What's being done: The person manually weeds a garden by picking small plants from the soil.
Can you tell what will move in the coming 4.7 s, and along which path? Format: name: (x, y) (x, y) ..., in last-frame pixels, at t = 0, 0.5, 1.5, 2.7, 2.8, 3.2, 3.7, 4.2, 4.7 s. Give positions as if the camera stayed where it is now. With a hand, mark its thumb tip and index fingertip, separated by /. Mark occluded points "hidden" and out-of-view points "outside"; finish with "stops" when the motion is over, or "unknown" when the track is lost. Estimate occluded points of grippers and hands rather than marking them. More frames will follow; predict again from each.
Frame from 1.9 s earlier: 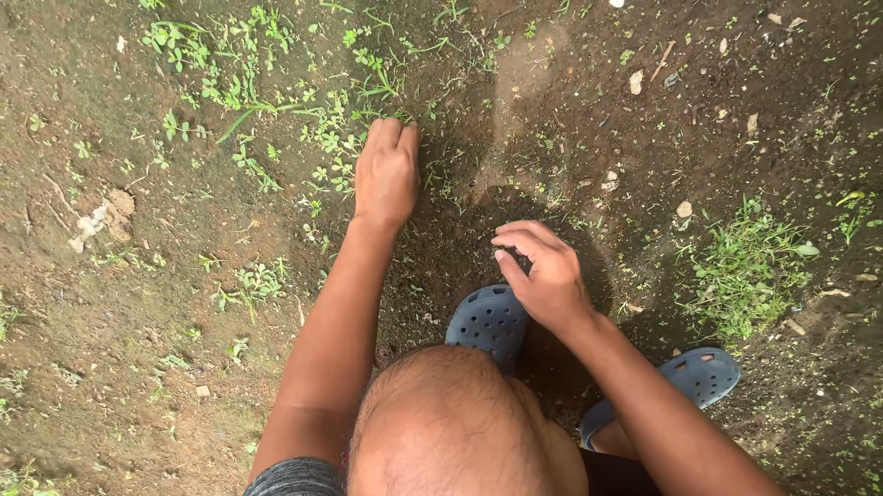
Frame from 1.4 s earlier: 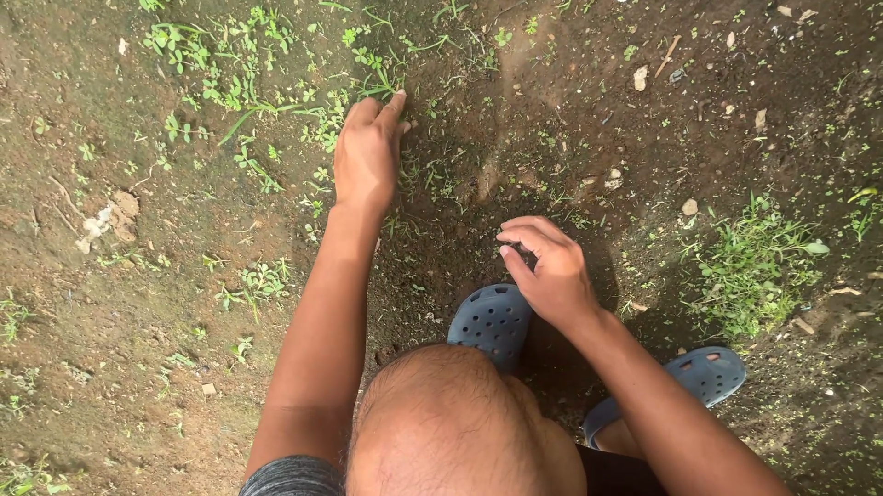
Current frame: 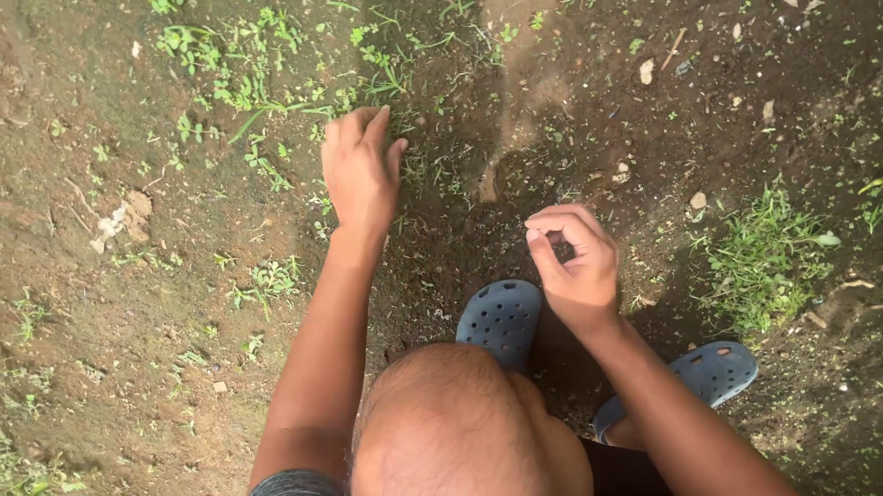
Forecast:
left hand: (404, 138)/(389, 109) (409, 133)/(402, 135) (419, 164)/(416, 159) (434, 168)/(429, 165) (441, 180)/(435, 161) (430, 173)/(438, 160) (457, 195)/(457, 175) (448, 184)/(451, 179) (450, 187)/(457, 177)
right hand: (536, 229)/(535, 223) (520, 236)/(518, 229) (518, 239)/(517, 230) (513, 240)/(513, 233) (512, 240)/(511, 233) (507, 241)/(507, 234) (506, 239)/(506, 230) (511, 239)/(511, 232) (512, 241)/(513, 234)

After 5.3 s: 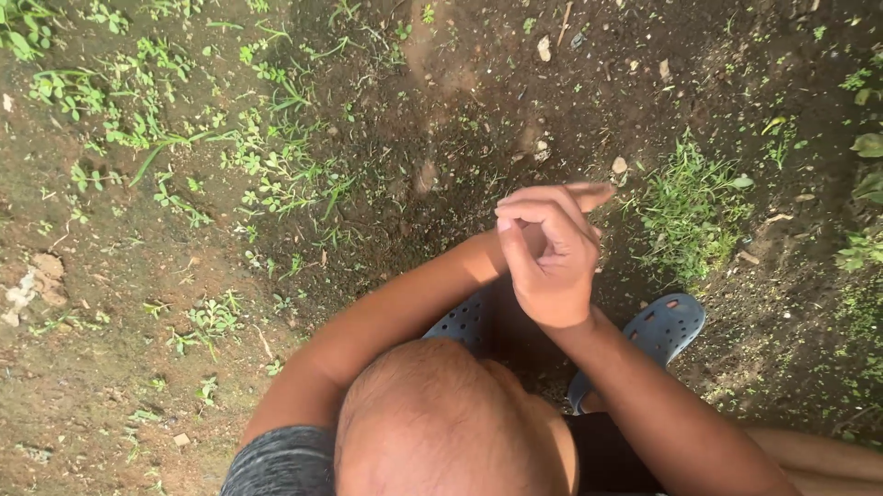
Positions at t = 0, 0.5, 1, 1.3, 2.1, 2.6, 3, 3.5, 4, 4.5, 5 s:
small bunch of grassy weeds: hidden hidden hidden hidden (397, 186) (420, 235) (411, 224) (410, 227) (402, 223) (418, 217) (416, 210)
left hand: (595, 239)/(603, 194) (340, 219)/(319, 204) (337, 193)/(335, 189) (338, 190)/(335, 191) (401, 201)/(401, 198) (415, 229)/(405, 228) (331, 186)/(293, 164) (314, 168)/(314, 173) (386, 208)/(384, 201) (411, 214)/(412, 207) (301, 107)/(308, 87)
right hand: (506, 217)/(506, 211) (424, 236)/(432, 233) (403, 241)/(400, 232) (402, 238)/(399, 229) (411, 206)/(404, 184) (431, 216)/(428, 211) (424, 211)/(426, 205) (421, 216)/(422, 210) (413, 214)/(405, 192) (419, 213)/(415, 212) (431, 202)/(430, 201)

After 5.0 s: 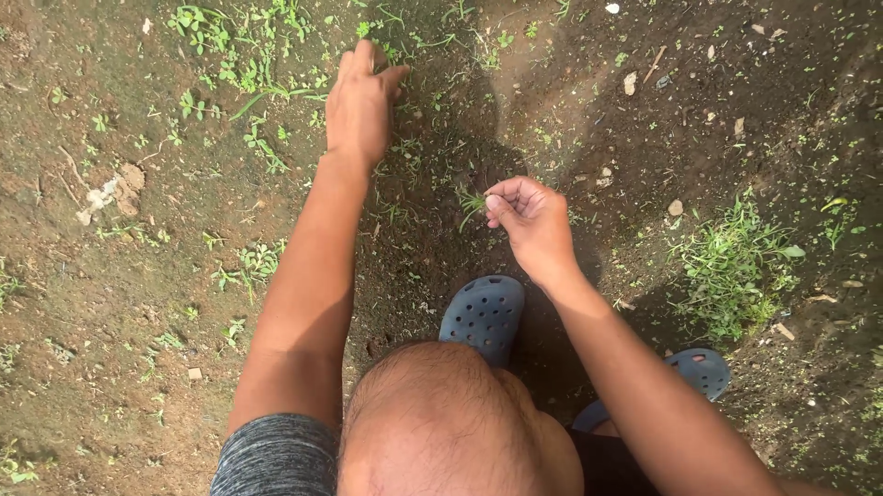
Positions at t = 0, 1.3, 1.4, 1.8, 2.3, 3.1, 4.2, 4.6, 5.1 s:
left hand: (393, 88)/(404, 72) (467, 202)/(467, 196) (465, 208)/(466, 201) (400, 131)/(392, 115) (379, 107)/(383, 112) (477, 201)/(478, 189) (416, 115)/(404, 97) (408, 104)/(404, 108) (464, 156)/(464, 150)

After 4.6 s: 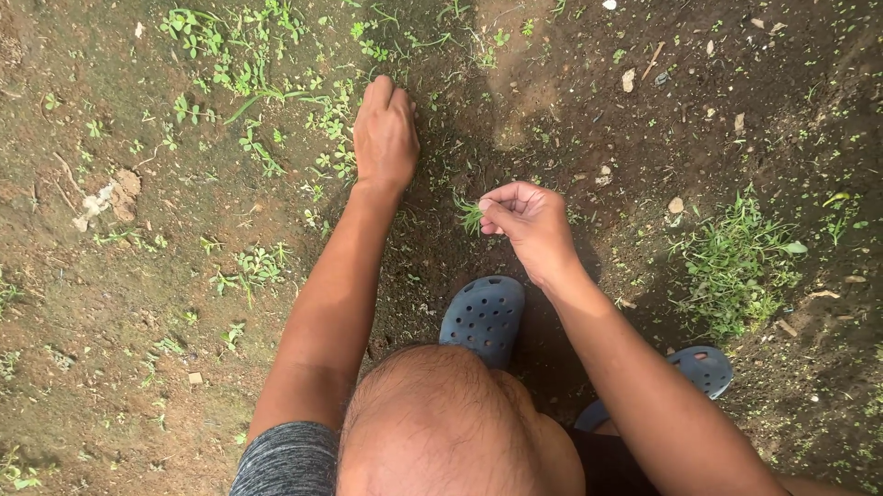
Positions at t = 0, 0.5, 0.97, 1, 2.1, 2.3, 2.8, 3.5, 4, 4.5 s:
small bunch of grassy weeds: (472, 214) (477, 195) (480, 203) (480, 205) (476, 205) (476, 197) (474, 203) (474, 208) (479, 198) (534, 223)
left hand: (405, 105)/(401, 110) (462, 158)/(462, 152) (474, 202)/(476, 188) (473, 202)/(475, 186) (391, 100)/(388, 109) (424, 125)/(422, 127) (470, 203)/(469, 193) (390, 111)/(387, 115) (432, 139)/(429, 137) (530, 223)/(537, 199)
right hand: (483, 204)/(482, 203) (493, 189)/(490, 187) (489, 192)/(486, 190) (488, 194)/(486, 191) (488, 195)/(487, 194) (489, 191)/(489, 189) (485, 193)/(482, 189) (487, 198)/(488, 195) (492, 188)/(492, 187) (547, 211)/(546, 208)

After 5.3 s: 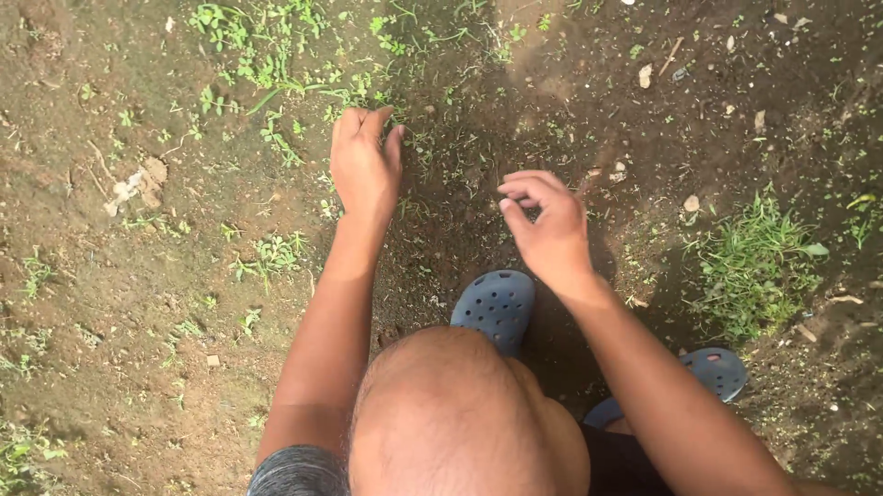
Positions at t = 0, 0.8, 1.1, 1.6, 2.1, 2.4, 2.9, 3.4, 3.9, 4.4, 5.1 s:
left hand: (403, 131)/(393, 115) (397, 114)/(395, 119) (468, 199)/(467, 193) (411, 135)/(406, 126) (394, 121)/(393, 119) (384, 118)/(389, 119) (467, 207)/(463, 202) (476, 220)/(470, 213) (401, 180)/(387, 160) (379, 170)/(380, 176) (471, 222)/(462, 210)
right hand: (508, 203)/(506, 187) (490, 209)/(487, 198) (480, 201)/(474, 189) (489, 206)/(487, 204) (491, 211)/(489, 207) (494, 206)/(492, 205) (493, 197)/(488, 198) (487, 212)/(481, 212) (487, 208)/(485, 211) (483, 208)/(481, 209) (477, 213)/(474, 213)

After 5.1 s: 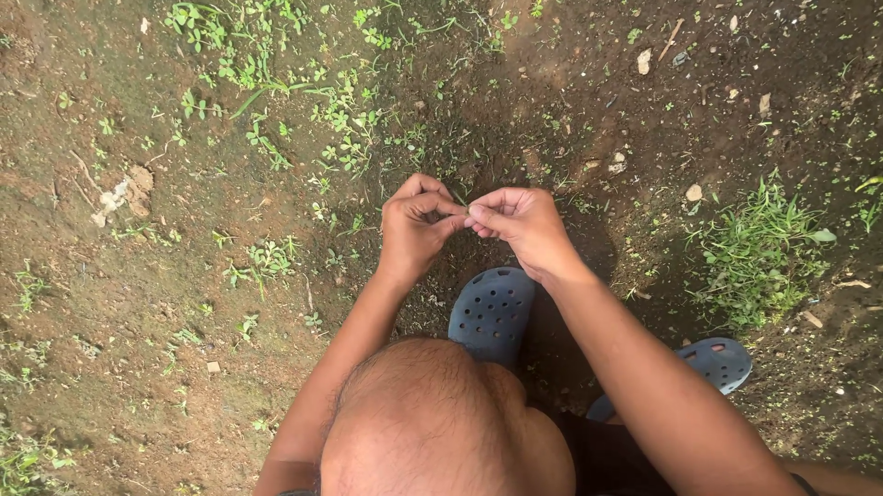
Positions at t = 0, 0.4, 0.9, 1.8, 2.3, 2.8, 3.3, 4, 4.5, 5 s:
left hand: (469, 220)/(460, 207) (405, 215)/(389, 191) (397, 204)/(394, 204) (457, 223)/(453, 219) (419, 221)/(405, 201) (415, 215)/(406, 196) (406, 206)/(404, 205) (436, 214)/(433, 211) (462, 224)/(459, 211) (427, 219)/(415, 205)

